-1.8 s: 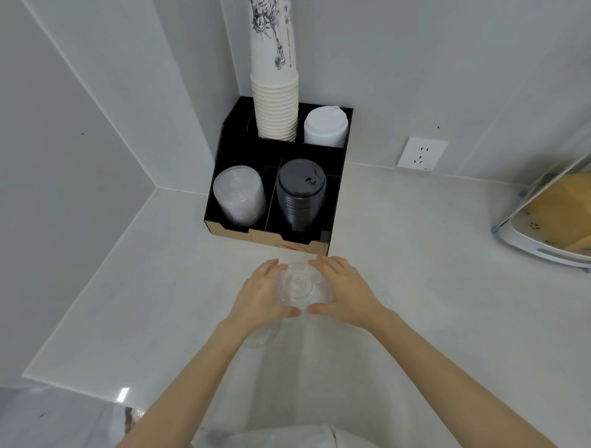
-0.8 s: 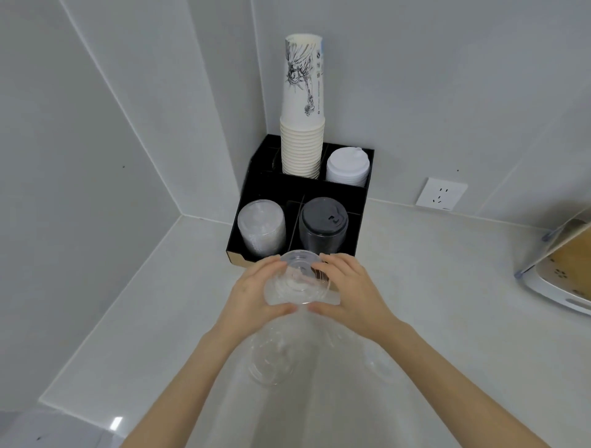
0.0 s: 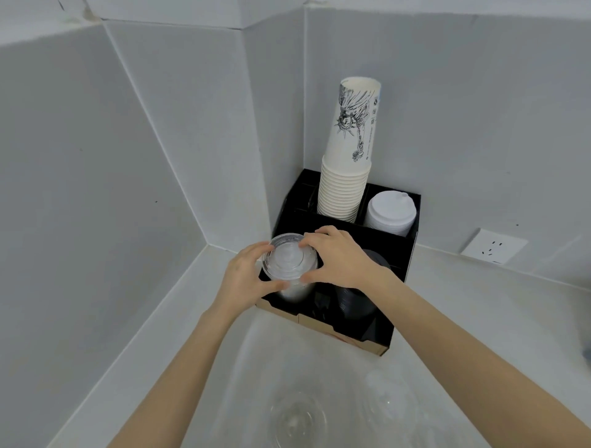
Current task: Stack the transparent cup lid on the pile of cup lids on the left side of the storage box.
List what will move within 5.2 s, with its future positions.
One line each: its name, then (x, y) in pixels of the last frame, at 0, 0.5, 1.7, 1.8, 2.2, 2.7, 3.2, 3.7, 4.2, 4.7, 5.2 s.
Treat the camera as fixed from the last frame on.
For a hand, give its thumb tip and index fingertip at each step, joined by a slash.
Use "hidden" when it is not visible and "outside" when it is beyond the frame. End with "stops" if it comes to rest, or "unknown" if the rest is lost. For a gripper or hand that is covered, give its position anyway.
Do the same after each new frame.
transparent cup lid: (389, 397) (389, 397) (389, 397) (389, 397) (386, 406) (385, 400) (384, 359) (349, 286) (302, 251) (292, 260) (294, 261)
left hand: (290, 285)/(276, 246) (289, 290)/(277, 252) (371, 382)/(364, 344) (376, 398)/(369, 359) (382, 443)/(373, 382) (381, 436)/(375, 380) (381, 404)/(376, 350) (343, 323)/(336, 276) (299, 277)/(289, 242) (288, 283)/(278, 251) (291, 285)/(281, 253)
right hand: (302, 279)/(299, 243) (307, 277)/(304, 251) (404, 350)/(401, 329) (408, 372)/(406, 354) (398, 444)/(402, 387) (399, 442)/(400, 389) (401, 407)/(403, 355) (360, 324)/(363, 277) (310, 277)/(314, 241) (301, 279)/(302, 247) (302, 279)/(306, 247)

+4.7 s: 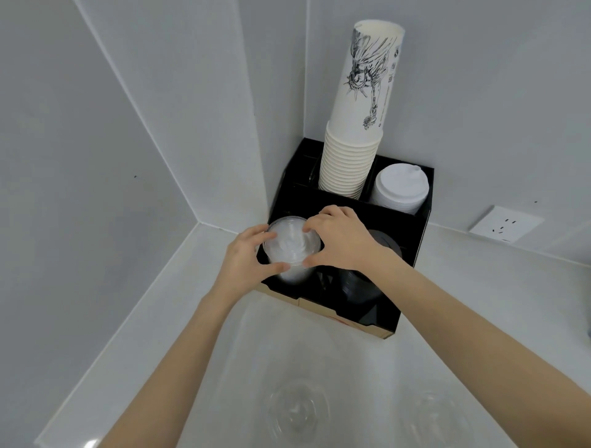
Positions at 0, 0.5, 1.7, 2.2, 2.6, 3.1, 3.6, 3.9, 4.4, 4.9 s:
transparent cup lid: (435, 416) (435, 416) (435, 416) (432, 422) (432, 412) (432, 374) (393, 289) (350, 242) (302, 236) (295, 241)
left hand: (288, 266)/(276, 232) (291, 269)/(279, 234) (434, 427)/(426, 377) outside/(427, 410) outside/(425, 399) (430, 421)/(424, 362) (393, 338)/(386, 274) (350, 289)/(333, 230) (301, 264)/(293, 221) (292, 267)/(284, 230)
right hand: (302, 262)/(303, 226) (303, 263)/(307, 227) (445, 413)/(446, 366) outside/(449, 412) outside/(452, 407) (446, 433)/(454, 370) (405, 343)/(416, 283) (353, 290)/(364, 231) (310, 264)/(313, 222) (304, 262)/(306, 227)

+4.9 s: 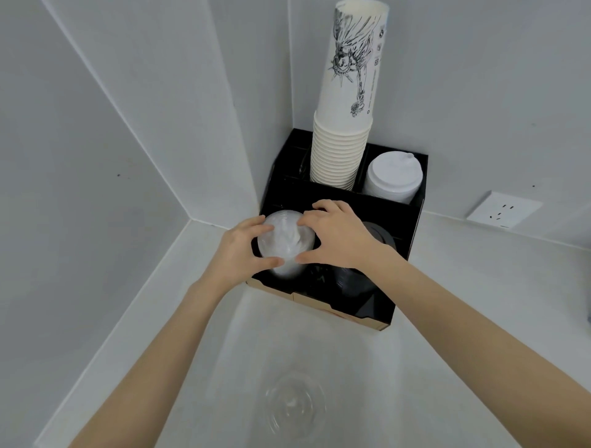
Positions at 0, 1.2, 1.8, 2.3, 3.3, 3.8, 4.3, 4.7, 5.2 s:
transparent cup lid: (295, 404) (295, 404) (298, 412) (302, 386) (287, 296) (282, 235) stops
left hand: (283, 262)/(275, 225) (286, 361)/(281, 344) (258, 404)/(268, 395) (265, 377)/(271, 370) (261, 293)/(261, 277) (254, 236)/(249, 221) (260, 226)/(255, 220) (263, 224)/(260, 219) (265, 224)/(263, 221)
right hand: (296, 257)/(297, 221) (322, 366)/(321, 345) (327, 408)/(325, 391) (340, 381)/(331, 368) (295, 339)/(296, 298) (290, 269)/(298, 207) (292, 253)/(304, 216) (293, 254)/(308, 217) (295, 256)/(308, 218)

